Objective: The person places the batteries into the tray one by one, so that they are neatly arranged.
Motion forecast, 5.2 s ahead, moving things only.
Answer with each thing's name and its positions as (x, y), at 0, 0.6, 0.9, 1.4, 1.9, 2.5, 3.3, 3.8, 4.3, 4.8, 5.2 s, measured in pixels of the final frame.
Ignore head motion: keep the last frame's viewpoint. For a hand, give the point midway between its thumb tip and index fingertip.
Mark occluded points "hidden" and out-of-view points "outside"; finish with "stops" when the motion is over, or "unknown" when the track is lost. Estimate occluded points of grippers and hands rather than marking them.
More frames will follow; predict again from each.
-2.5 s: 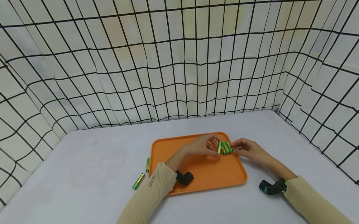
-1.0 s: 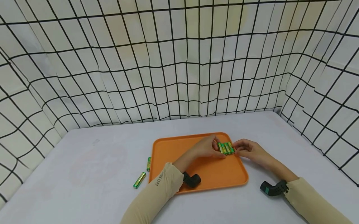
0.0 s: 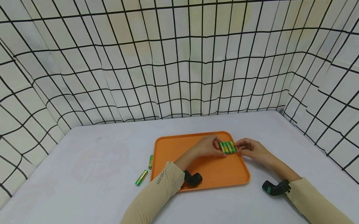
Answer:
left hand: (217, 149) (217, 148) (217, 150) (217, 149) (217, 148) (215, 147) (211, 145) (203, 144) (191, 144) (179, 148) (168, 151)

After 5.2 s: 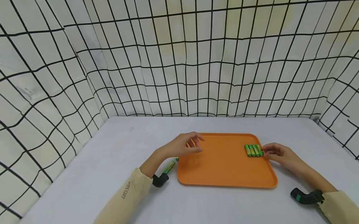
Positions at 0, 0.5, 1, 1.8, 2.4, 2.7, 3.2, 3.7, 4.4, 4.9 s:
green and yellow battery: (169, 167) (169, 167) (169, 167) (169, 167) (171, 168) (171, 168) (171, 167) (172, 163) (178, 157) (187, 151)
left hand: (195, 146) (182, 153) (169, 159) (163, 167) (164, 168) (164, 168) (164, 168) (166, 164) (172, 158) (181, 153)

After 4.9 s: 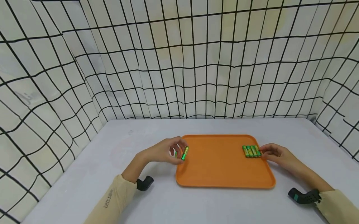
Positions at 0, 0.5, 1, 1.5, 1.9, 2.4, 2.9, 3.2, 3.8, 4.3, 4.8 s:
green and yellow battery: (185, 153) (196, 151) (207, 150) (219, 149) (227, 150) (236, 150) (242, 149) (243, 149) (241, 147) (243, 148) (244, 150)
left hand: (179, 155) (189, 152) (201, 151) (212, 150) (220, 150) (229, 151) (234, 150) (236, 150) (234, 147) (236, 148) (236, 149)

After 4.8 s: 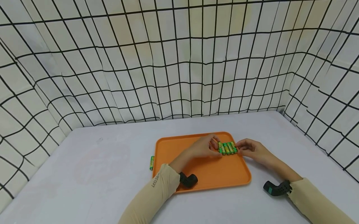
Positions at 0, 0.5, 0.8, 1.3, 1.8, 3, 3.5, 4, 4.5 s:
left hand: (213, 149) (213, 149) (215, 149) (214, 149) (214, 149) (206, 149) (198, 148) (189, 147) (179, 147)

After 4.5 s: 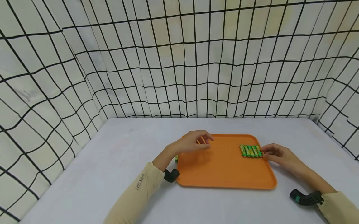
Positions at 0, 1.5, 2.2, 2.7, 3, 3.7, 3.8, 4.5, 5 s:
green and yellow battery: (177, 159) (177, 159) (177, 159) (177, 155) (177, 155) (177, 152) (177, 152) (181, 148) (189, 145)
left hand: (204, 144) (175, 148) (171, 155) (171, 156) (170, 156) (171, 153) (171, 153) (175, 148) (184, 146)

